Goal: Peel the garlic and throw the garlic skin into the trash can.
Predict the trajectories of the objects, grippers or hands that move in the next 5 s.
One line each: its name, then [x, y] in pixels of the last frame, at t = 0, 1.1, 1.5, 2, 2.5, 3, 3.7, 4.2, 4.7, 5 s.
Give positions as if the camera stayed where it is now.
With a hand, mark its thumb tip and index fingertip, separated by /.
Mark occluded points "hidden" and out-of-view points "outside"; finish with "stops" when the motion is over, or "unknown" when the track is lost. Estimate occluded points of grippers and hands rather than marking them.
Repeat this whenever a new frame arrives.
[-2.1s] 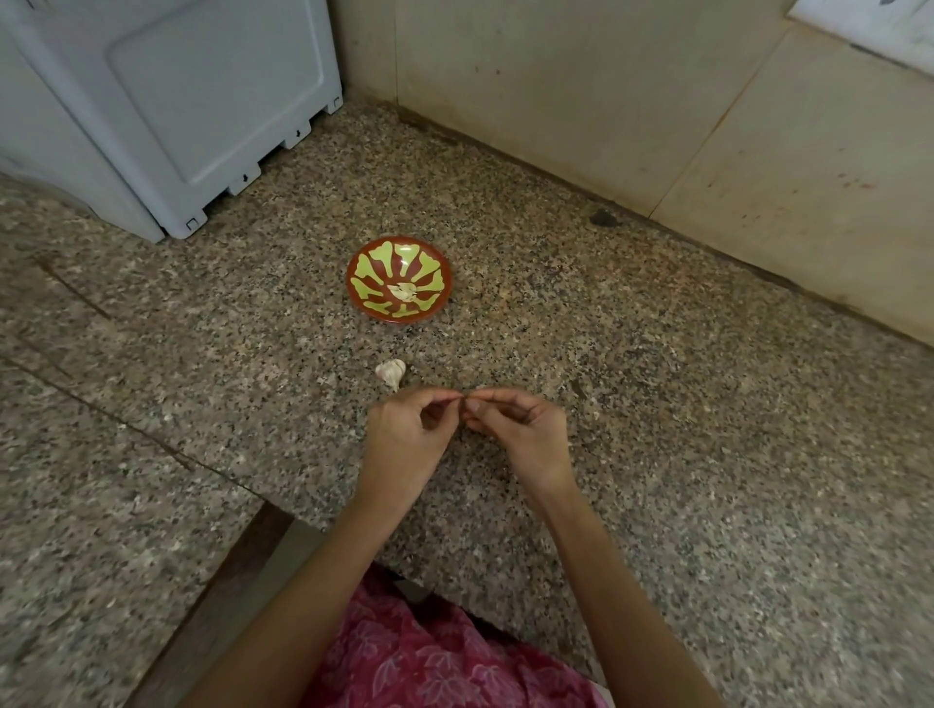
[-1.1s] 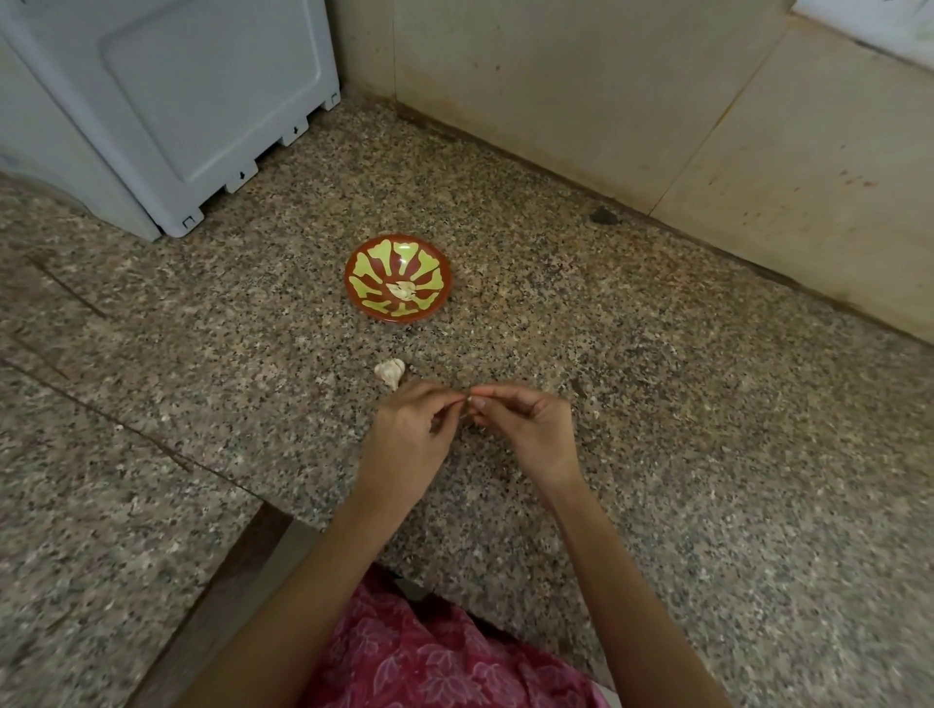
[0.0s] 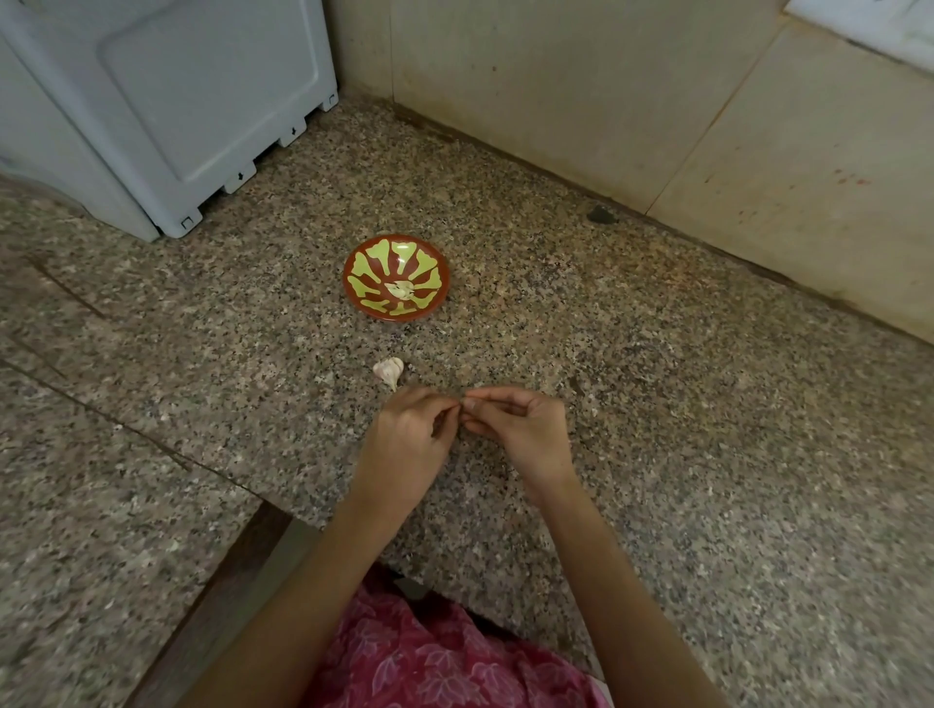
small garlic clove: [464, 403] [460, 403] [458, 401] [463, 398] [467, 393] [465, 385] [473, 366] [462, 338] stops
bits of papery garlic skin: hidden hidden hidden hidden hidden hidden [423, 393] [399, 403] [399, 424] [398, 434]
left hand: [454, 416]/[456, 404] [452, 416]/[451, 408] [449, 411]/[450, 398] [431, 401]/[441, 393] [453, 409]/[460, 384] [445, 389]/[452, 378] [419, 393]/[431, 389] [401, 405]/[405, 394] [399, 427]/[402, 414] [391, 433]/[395, 423]
right hand: [467, 407]/[467, 395] [464, 405]/[463, 395] [464, 405]/[463, 395] [471, 405]/[469, 392] [474, 403]/[472, 388] [479, 390]/[471, 377] [478, 364]/[473, 362] [479, 378]/[457, 362] [517, 457]/[459, 426] [526, 464]/[481, 448]

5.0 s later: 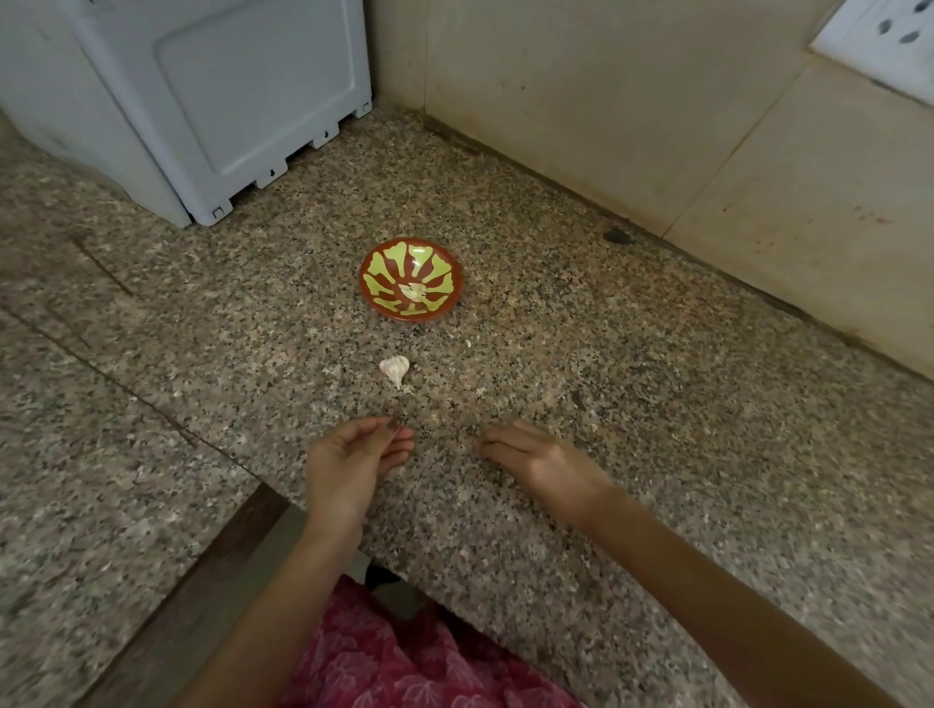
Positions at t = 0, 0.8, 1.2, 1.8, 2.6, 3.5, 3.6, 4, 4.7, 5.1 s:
bits of papery garlic skin: [397, 431] [444, 433] [443, 440] [450, 439] [394, 445] [388, 454] [378, 458] [157, 670] outside outside
left hand: [390, 428]/[395, 420] [442, 427]/[450, 422] [446, 436]/[453, 428] [441, 443]/[454, 433] [386, 445]/[400, 438] [382, 453]/[396, 446] [372, 460]/[386, 451] [154, 678]/[160, 655] outside outside
right hand: [521, 473]/[477, 452] [461, 432]/[441, 420] [460, 435]/[445, 429] [472, 433]/[456, 427] [512, 459]/[463, 423] [536, 431]/[534, 413] [509, 433]/[506, 413] [220, 596]/[205, 583] outside outside

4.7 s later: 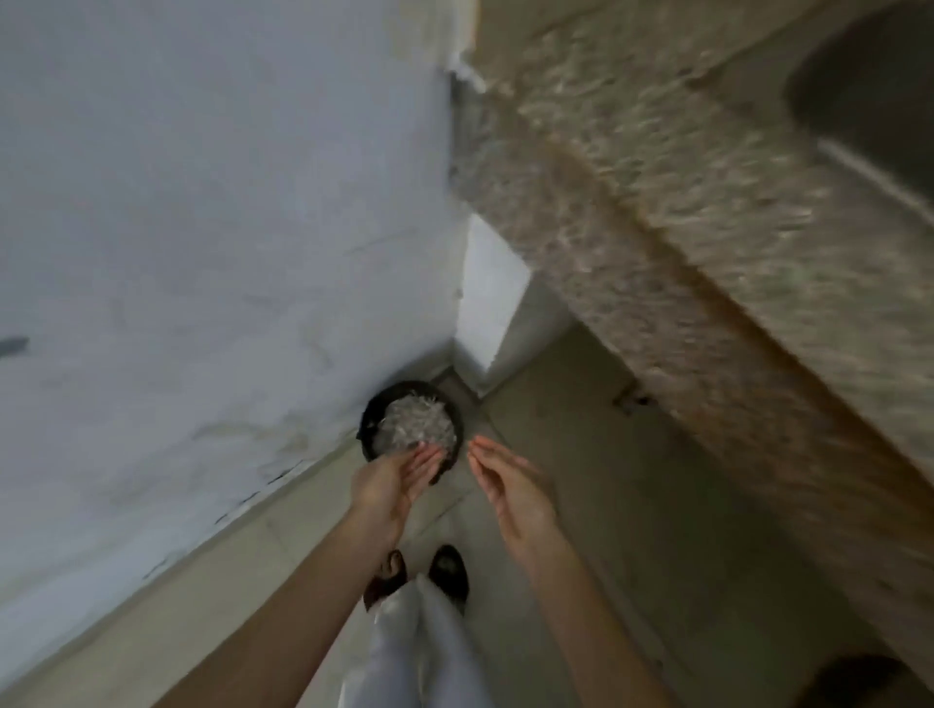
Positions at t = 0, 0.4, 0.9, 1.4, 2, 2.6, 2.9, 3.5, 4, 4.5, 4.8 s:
bits of papery garlic skin: [419, 461] [391, 437] [395, 436] hidden hidden hidden hidden hidden hidden hidden hidden
left hand: [417, 452]/[430, 448] [385, 435]/[397, 430] [362, 414]/[396, 425] [387, 398]/[395, 408] [401, 414]/[414, 409] [409, 428]/[426, 425] [444, 429]/[453, 434] [377, 415]/[376, 418] [365, 396]/[377, 398] [375, 393]/[380, 394] [356, 389]/[377, 383]
right hand: [471, 457]/[471, 444] [418, 428]/[413, 419] [404, 430]/[396, 416] [416, 431]/[405, 426] [413, 430]/[401, 424] [509, 456]/[496, 438] [564, 471]/[548, 451] [425, 406]/[414, 394] [391, 443]/[370, 399] [378, 388]/[378, 385] [404, 389]/[392, 389]

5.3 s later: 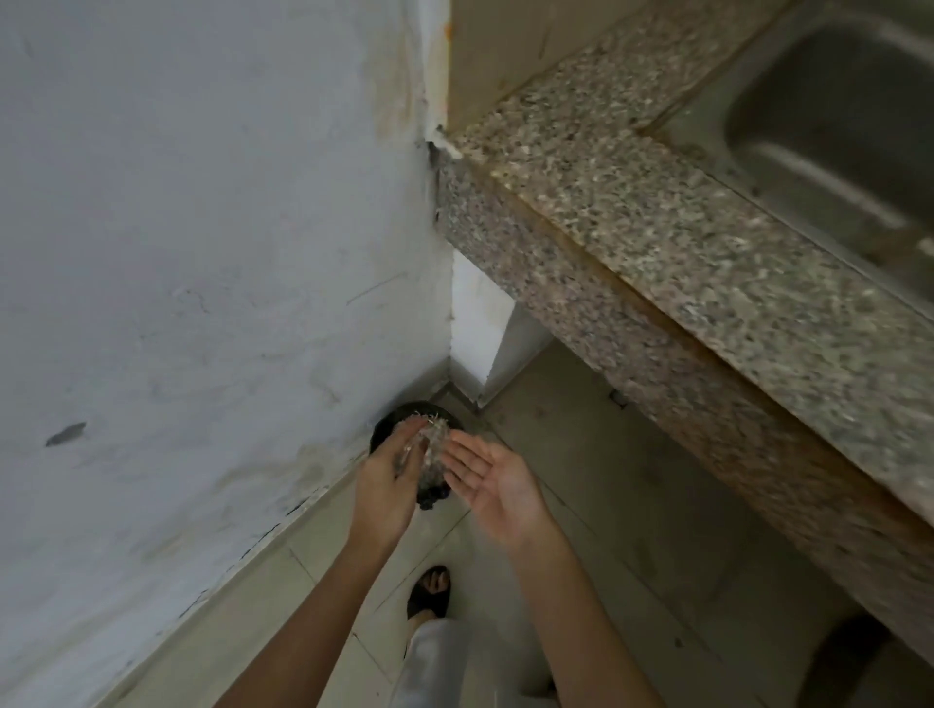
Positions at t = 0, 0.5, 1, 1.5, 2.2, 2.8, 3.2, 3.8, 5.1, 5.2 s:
left hand: [421, 441]/[427, 415] [434, 446]/[442, 432] [389, 428]/[399, 418] [598, 497]/[627, 493] outside outside outside outside outside outside
right hand: [475, 444]/[449, 437] [480, 449]/[451, 446] [467, 442]/[442, 436] [698, 547]/[668, 514] unknown

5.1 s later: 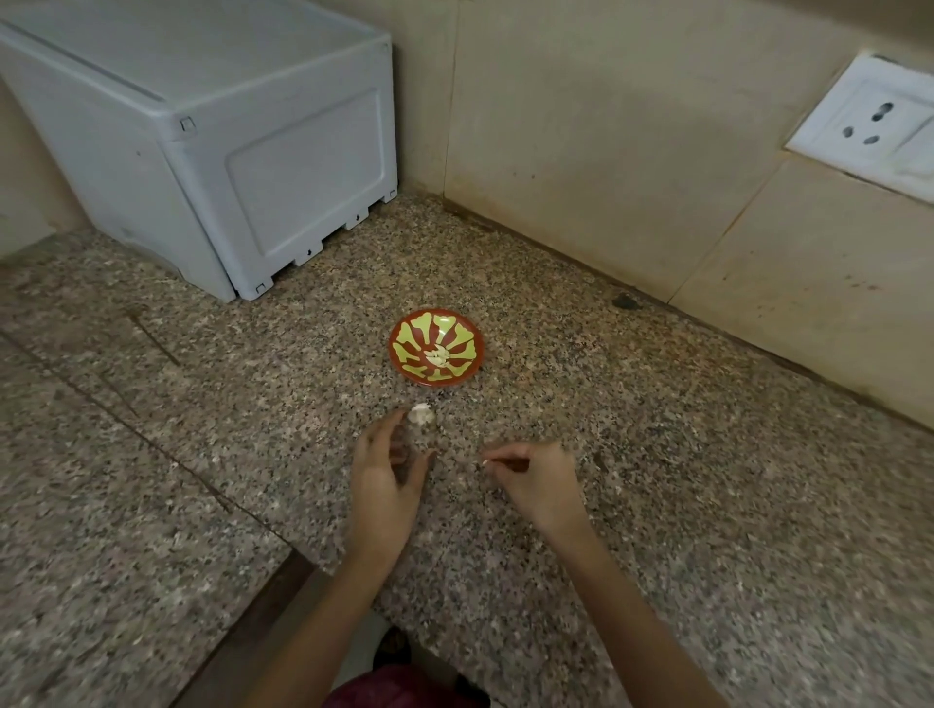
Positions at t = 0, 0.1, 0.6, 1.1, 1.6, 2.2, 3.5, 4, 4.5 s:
left hand: [424, 452]/[404, 412] [425, 463]/[411, 435] [432, 479]/[434, 458] [454, 474]/[467, 455] [463, 477]/[475, 459] [479, 474]/[482, 463] [470, 481]/[482, 466] [469, 480]/[486, 467] [481, 471]/[485, 461]
right hand: [492, 466]/[482, 456] [492, 467]/[481, 456] [498, 488]/[478, 442] [485, 470]/[481, 457] [485, 476]/[484, 463] [488, 475]/[486, 464] [496, 476]/[500, 462] [492, 474]/[500, 456] [493, 464]/[497, 456]

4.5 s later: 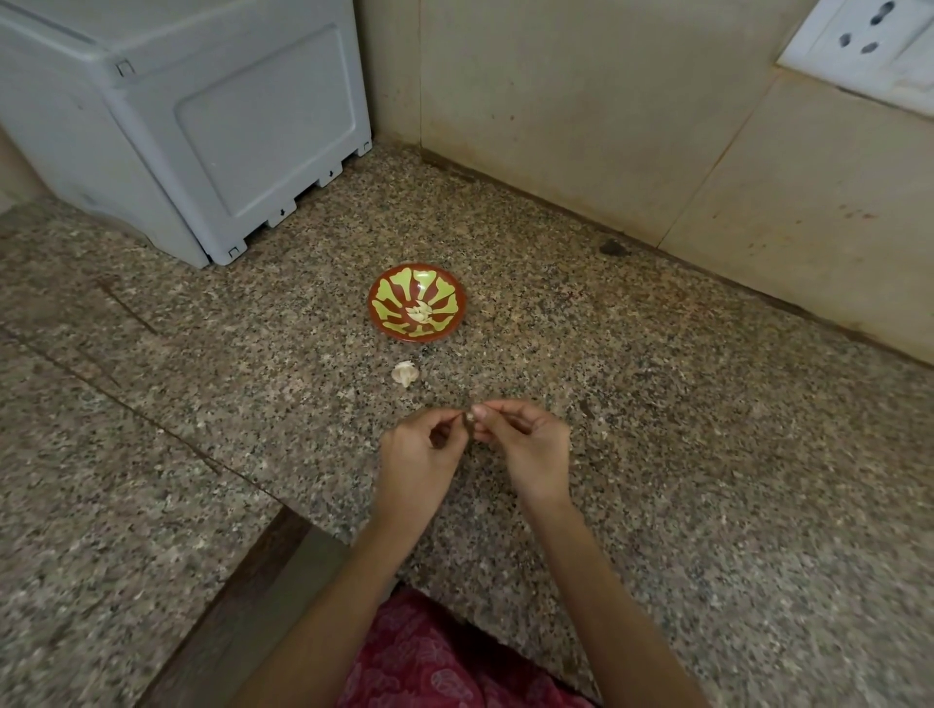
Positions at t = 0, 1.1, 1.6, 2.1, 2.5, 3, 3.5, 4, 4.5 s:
small garlic clove: [470, 418] [484, 429] [483, 431] [483, 431] [488, 430] [492, 427] [491, 427] [489, 429] [503, 422]
left hand: [463, 421]/[467, 411] [471, 437]/[476, 422] [470, 438]/[480, 426] [476, 438]/[479, 423] [464, 431]/[472, 423] [479, 431]/[489, 421] [481, 433]/[489, 421] [475, 433]/[481, 422] [472, 430]/[481, 422]
right hand: [476, 414]/[479, 406] [487, 436]/[488, 421] [486, 435]/[488, 422] [486, 435]/[485, 425] [490, 443]/[486, 426] [499, 430]/[503, 414] [503, 433]/[496, 418] [498, 435]/[496, 423] [510, 427]/[515, 412]

